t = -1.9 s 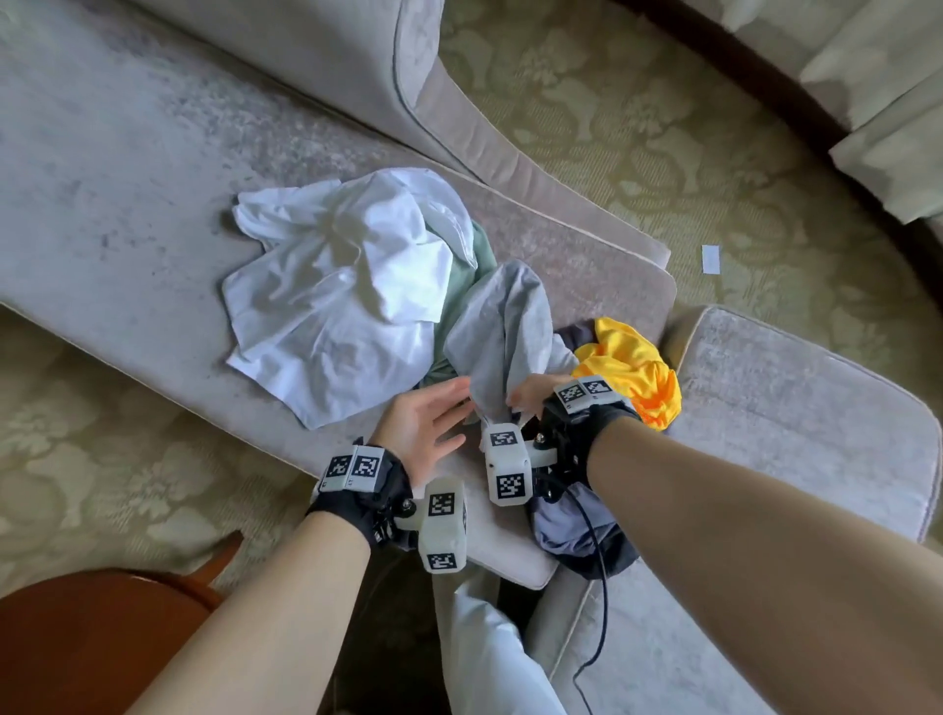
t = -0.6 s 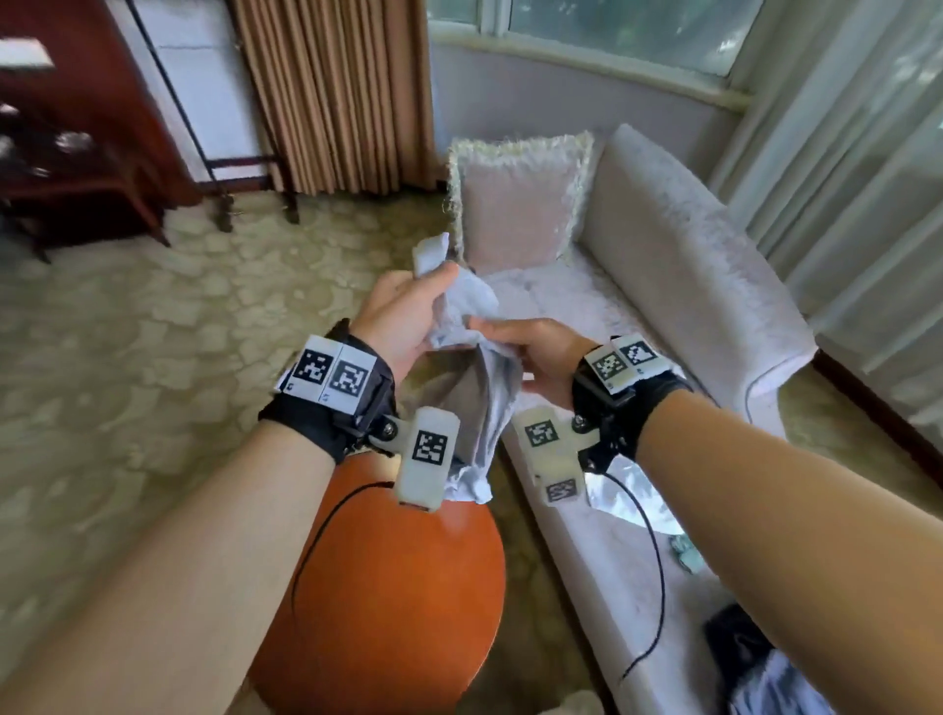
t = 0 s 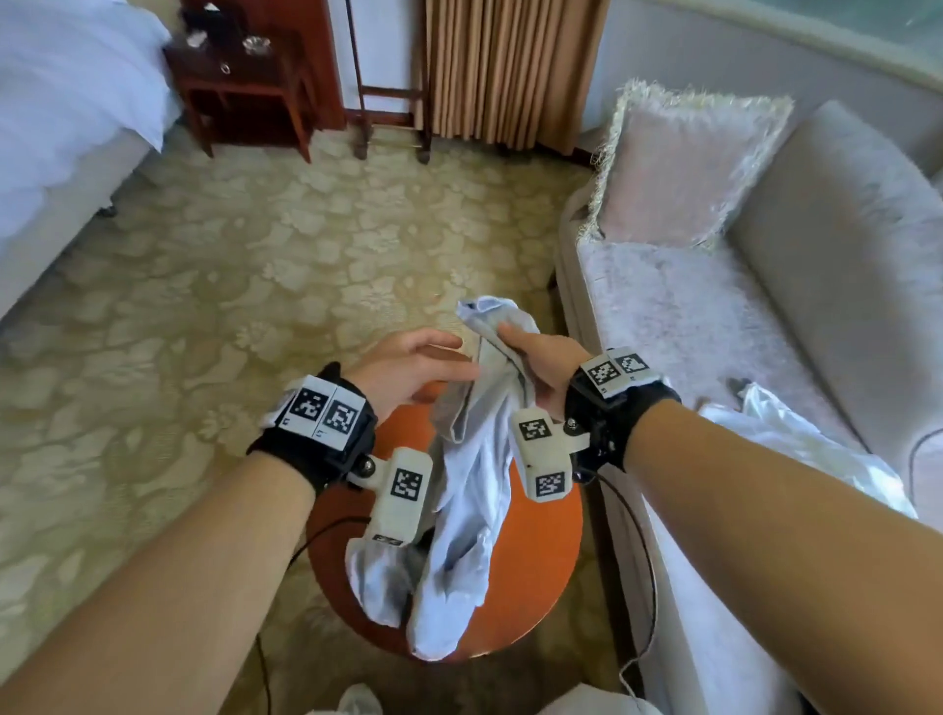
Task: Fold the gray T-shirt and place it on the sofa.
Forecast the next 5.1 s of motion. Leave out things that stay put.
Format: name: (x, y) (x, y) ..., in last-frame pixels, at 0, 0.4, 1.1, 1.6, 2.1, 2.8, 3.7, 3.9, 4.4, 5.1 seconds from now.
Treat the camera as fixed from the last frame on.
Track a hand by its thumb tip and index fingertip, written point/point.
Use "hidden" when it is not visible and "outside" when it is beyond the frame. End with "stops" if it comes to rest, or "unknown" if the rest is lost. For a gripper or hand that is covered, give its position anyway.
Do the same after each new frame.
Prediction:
gray T-shirt: (471, 472) (457, 546) (455, 559) (431, 590) (419, 600) (433, 625) outside outside outside outside
left hand: (492, 374)/(472, 345) (431, 522)/(417, 497) (405, 600)/(395, 591) (397, 569)/(359, 526) (380, 604)/(372, 593) (419, 548)/(435, 552) (330, 610)/(295, 654) outside/(282, 698) outside (322, 668)/outside
right hand: (483, 321)/(493, 354) (506, 442)/(514, 449) (456, 625)/(473, 593) (430, 588)/(442, 589) (411, 578)/(425, 526) (482, 540)/(466, 482) (455, 688)/(483, 657) (494, 713)/(516, 635) (560, 709)/(580, 642) (602, 642)/(608, 611)

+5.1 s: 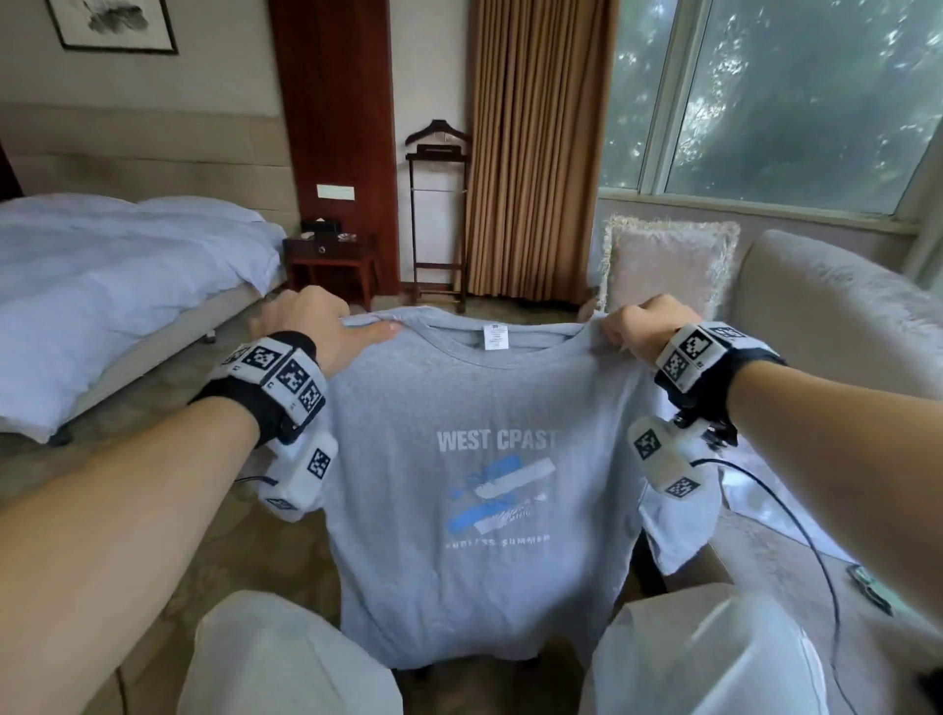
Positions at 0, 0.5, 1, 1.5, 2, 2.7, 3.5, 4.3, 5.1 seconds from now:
gray T-shirt: (489, 486) (475, 472) (476, 489) (480, 504) (486, 504) (480, 495) (470, 496) (467, 495) (475, 486)
left hand: (406, 316)/(337, 342) (390, 356)/(378, 370) (417, 395)/(384, 408) (455, 417)/(435, 409) (522, 456)/(497, 443) (420, 428)/(397, 426) (335, 440)/(323, 449) (343, 439)/(355, 442) (406, 455)/(413, 443)
right hand: (604, 327)/(613, 346) (559, 371)/(573, 380) (526, 399)/(549, 409) (574, 428)/(593, 432) (608, 461)/(614, 466) (511, 424)/(541, 416) (381, 481)/(400, 439) (375, 457)/(400, 438) (439, 403)/(445, 421)

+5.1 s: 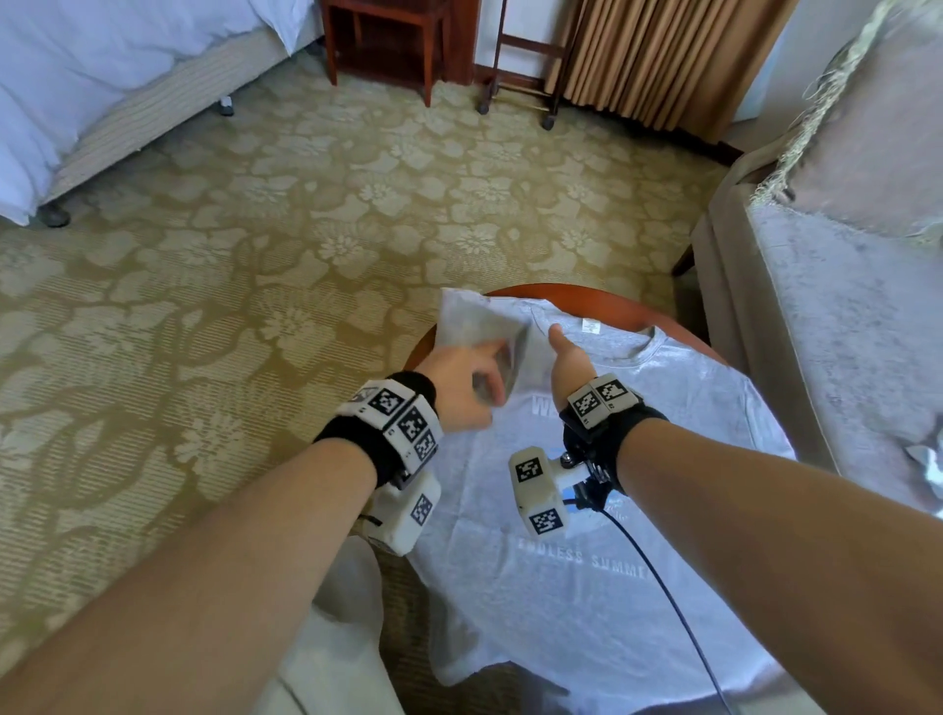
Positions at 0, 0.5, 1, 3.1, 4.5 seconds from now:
gray T-shirt: (589, 494) (597, 497) (578, 491) (570, 488) (595, 570)
left hand: (482, 416)/(498, 400) (599, 418)/(591, 404) (776, 430)/(784, 427) (453, 324)/(424, 304) (436, 499)/(448, 476)

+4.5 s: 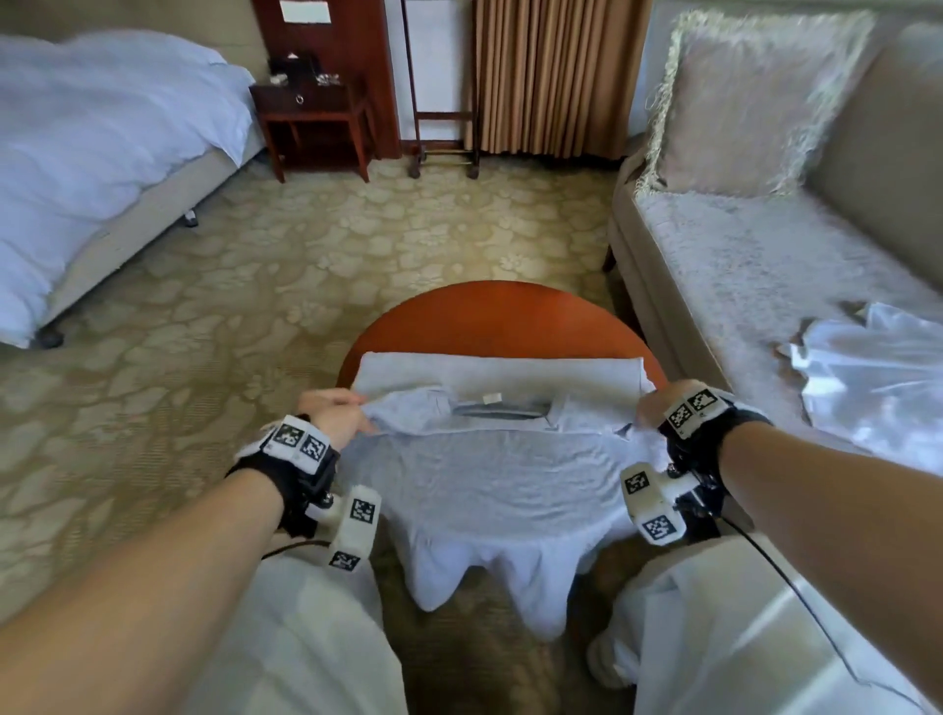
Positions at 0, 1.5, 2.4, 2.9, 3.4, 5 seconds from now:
gray T-shirt: (501, 464) (506, 453) (503, 433) (496, 438) (494, 441) (496, 453)
left hand: (368, 434)/(373, 414) (381, 343)/(359, 361) (423, 334)/(401, 324) (472, 430)/(470, 431) (366, 407)/(336, 420) (364, 468)/(329, 488)
right hand: (636, 411)/(647, 404) (632, 364)/(653, 372) (574, 327)/(589, 329) (560, 424)/(551, 420) (621, 418)/(648, 410) (695, 462)/(706, 470)

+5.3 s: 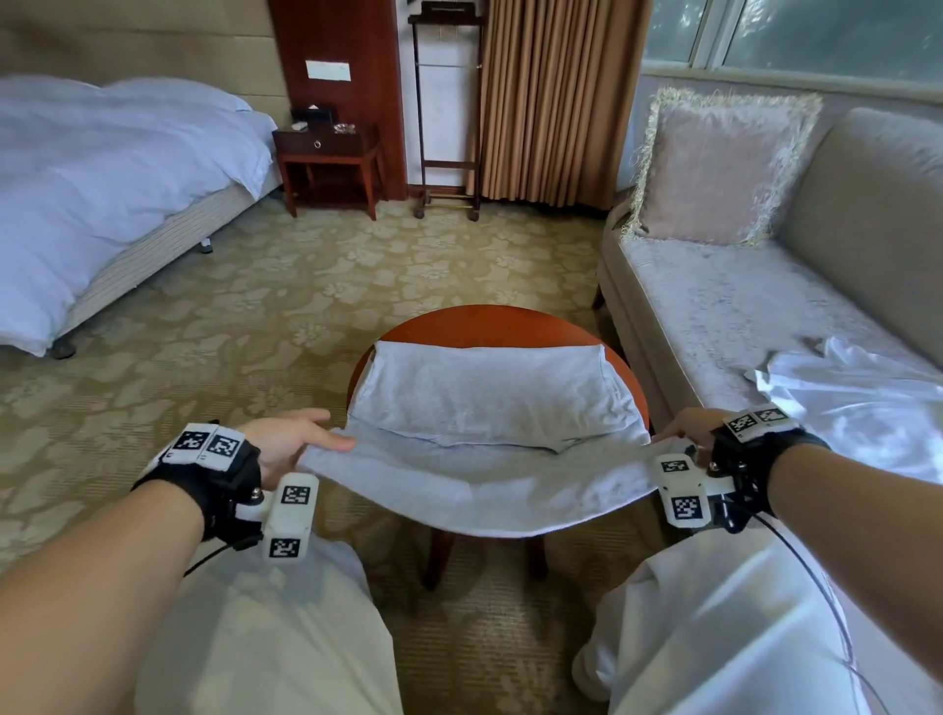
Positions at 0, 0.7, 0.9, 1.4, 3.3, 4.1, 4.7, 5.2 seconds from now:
gray T-shirt: (489, 439) (491, 397) (494, 385) (491, 384) (479, 404) (488, 421) (488, 396) (496, 391)
left hand: (354, 451)/(340, 421) (332, 336)/(350, 344) (348, 332)/(351, 322) (355, 332)/(353, 331) (424, 444)/(388, 442) (451, 491)/(425, 489) (433, 397)/(429, 395) (438, 370)/(434, 359)
right hand: (655, 435)/(641, 434) (663, 359)/(654, 358) (655, 360)/(641, 354) (628, 337)/(641, 358) (513, 428)/(525, 397) (547, 500)/(553, 492) (583, 422)/(584, 434) (562, 382)/(560, 384)

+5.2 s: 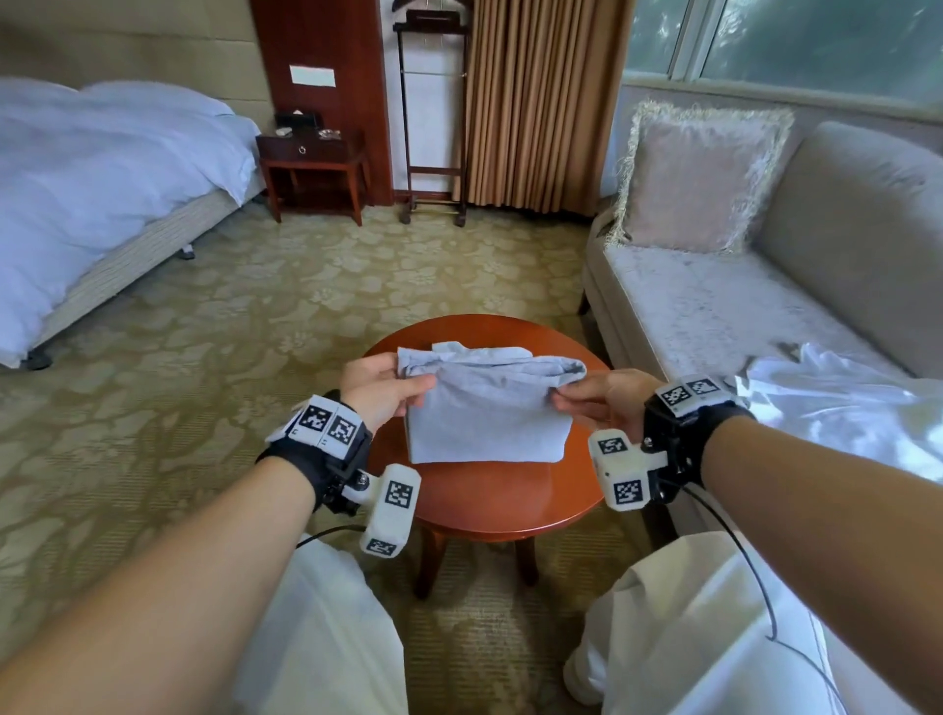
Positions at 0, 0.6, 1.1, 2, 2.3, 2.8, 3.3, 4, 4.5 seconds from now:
gray T-shirt: (488, 405) (487, 385) (482, 390) (484, 396) (486, 395) (487, 380) (492, 403) (496, 433) (498, 421)
left hand: (431, 385)/(426, 374) (445, 333)/(425, 348) (448, 341)/(430, 355) (450, 342)/(431, 347) (456, 343)/(430, 358) (443, 403)/(417, 388) (449, 443)/(427, 426) (459, 462)/(426, 457) (454, 425)/(453, 420)
right hand: (552, 396)/(550, 397) (535, 337)/(542, 356) (524, 347)/(531, 365) (536, 345)/(545, 350) (539, 353)/(552, 362) (532, 393)/(552, 405) (558, 439)/(564, 445) (549, 461)/(555, 470) (567, 424)/(556, 391)

